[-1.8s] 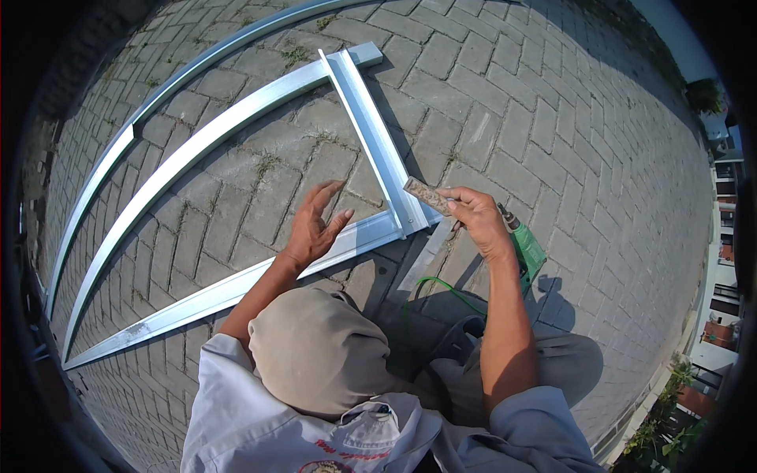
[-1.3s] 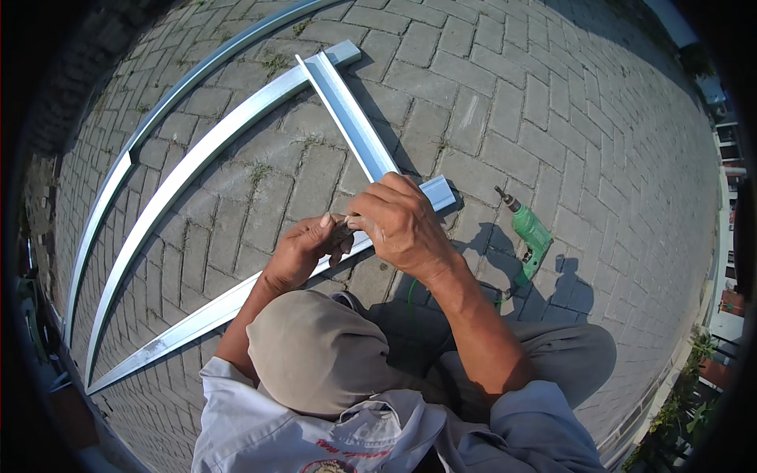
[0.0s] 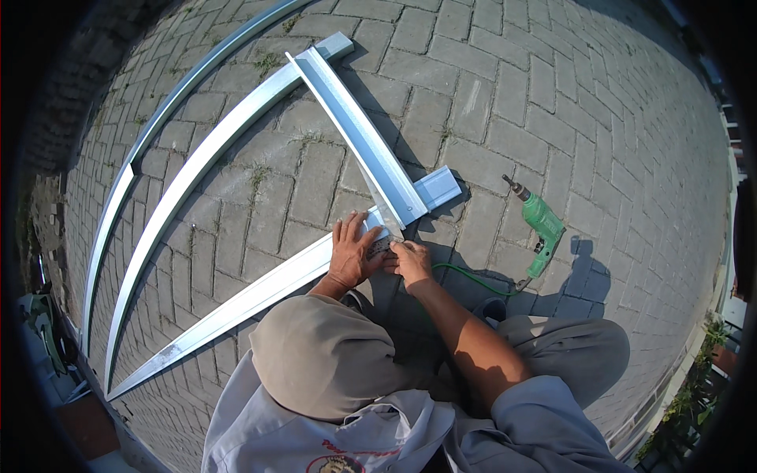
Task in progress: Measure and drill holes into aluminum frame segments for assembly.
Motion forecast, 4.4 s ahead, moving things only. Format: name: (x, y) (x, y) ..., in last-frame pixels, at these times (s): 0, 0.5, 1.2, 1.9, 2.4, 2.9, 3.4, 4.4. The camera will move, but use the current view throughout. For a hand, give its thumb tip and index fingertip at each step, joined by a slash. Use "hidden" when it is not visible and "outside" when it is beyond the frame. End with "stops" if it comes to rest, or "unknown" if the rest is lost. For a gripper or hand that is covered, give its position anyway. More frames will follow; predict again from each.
metal try square: (386, 216) (381, 208) stops
left hand: (383, 255)/(379, 228) (385, 258)/(386, 234) (385, 259)/(367, 216) stops
right hand: (392, 241)/(389, 245) (393, 238)/(388, 241) (392, 239)/(392, 245) (404, 217)/(419, 222) (362, 170)/(391, 123) (376, 168)/(392, 161) (388, 151)/(399, 162) (389, 152)/(400, 156)

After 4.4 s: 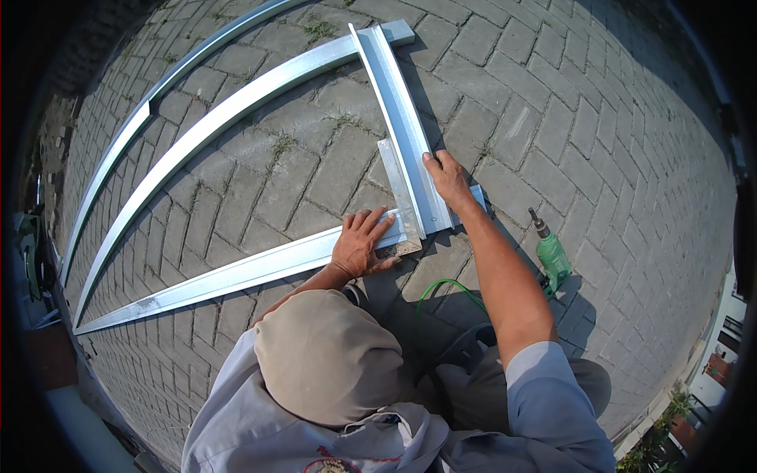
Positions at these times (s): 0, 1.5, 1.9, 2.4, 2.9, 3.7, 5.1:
left hand: (394, 262)/(390, 215) (395, 258)/(398, 217) stops
right hand: (423, 154)/(431, 161) (407, 243)/(400, 246) stops

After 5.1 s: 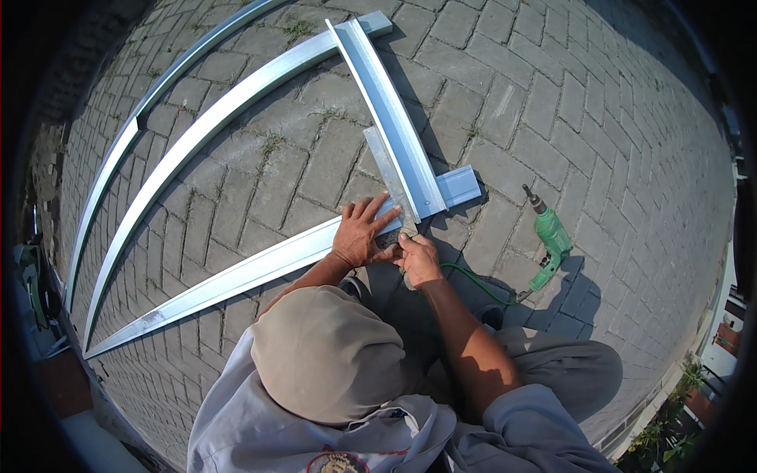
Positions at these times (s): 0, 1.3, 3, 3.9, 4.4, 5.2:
metal try square: (396, 193) (397, 193) (429, 155) (446, 157) (436, 182) (427, 183)
left hand: (397, 251)/(397, 208) (398, 250)/(397, 207) (416, 205)/(425, 147) (445, 179)/(442, 180) (349, 227)/(334, 197) (340, 240)/(324, 212)
right hand: (402, 233)/(398, 238) (401, 230)/(399, 239) (429, 187)/(433, 184) (479, 186)/(474, 184) (468, 203)/(465, 201) (460, 201)/(457, 195)

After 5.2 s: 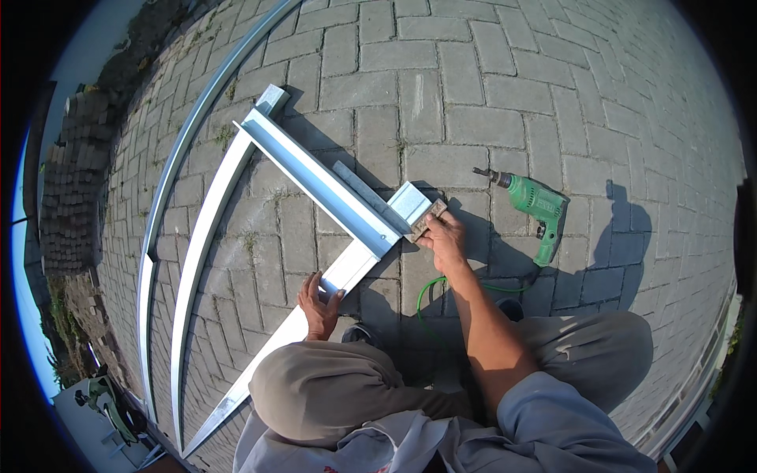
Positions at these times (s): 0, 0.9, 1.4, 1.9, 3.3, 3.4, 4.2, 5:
metal try square: (388, 213) (387, 213) (387, 212) (387, 211) (243, 268) (245, 263) (221, 300) (221, 300)
green corded drill: (538, 201) (538, 201) (538, 201) (538, 201) (538, 201) (538, 201) (535, 186) (393, 249)
left hand: (341, 294)/(318, 275) (339, 295)/(317, 275) (340, 294)/(318, 276) (339, 295)/(317, 276) (263, 257)/(266, 264) (266, 255)/(267, 261) (282, 232)/(271, 212) (329, 277)/(334, 223)
right hand: (427, 214)/(423, 208) (426, 214)/(421, 208) (426, 214)/(421, 209) (425, 214)/(421, 209) (472, 157)/(488, 152) (520, 154)/(542, 151) (557, 196)/(543, 218) (467, 248)/(426, 197)

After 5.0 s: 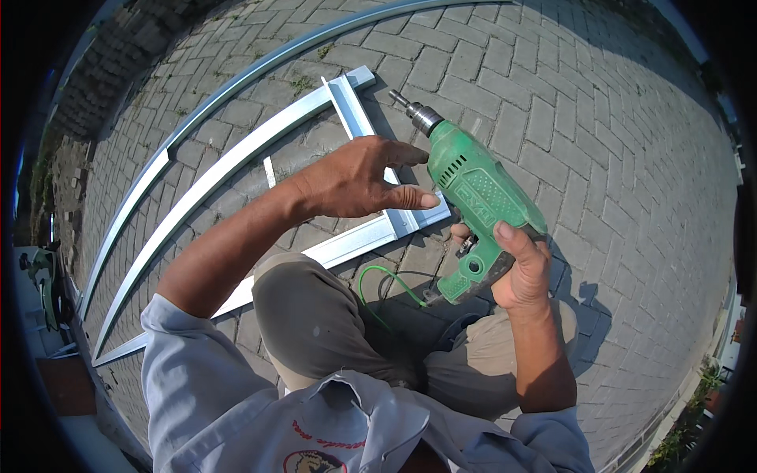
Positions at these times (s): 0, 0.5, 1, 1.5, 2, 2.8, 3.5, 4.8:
green corded drill: (485, 199) (512, 170) (508, 177) (501, 184) (466, 208) (491, 202) (500, 202) (501, 198)
left hand: (431, 204)/(422, 183) (333, 423)/(333, 407) (345, 408)/(340, 400) (360, 368)/(366, 361) (326, 146)/(329, 146) (331, 142)/(334, 139) stops
right hand: (507, 220)/(484, 192) (524, 194)/(517, 175) (518, 203)/(513, 178) (515, 217)/(508, 181) (497, 261)/(482, 193) (515, 252)/(504, 185) (518, 252)/(512, 184) (520, 249)/(515, 182)

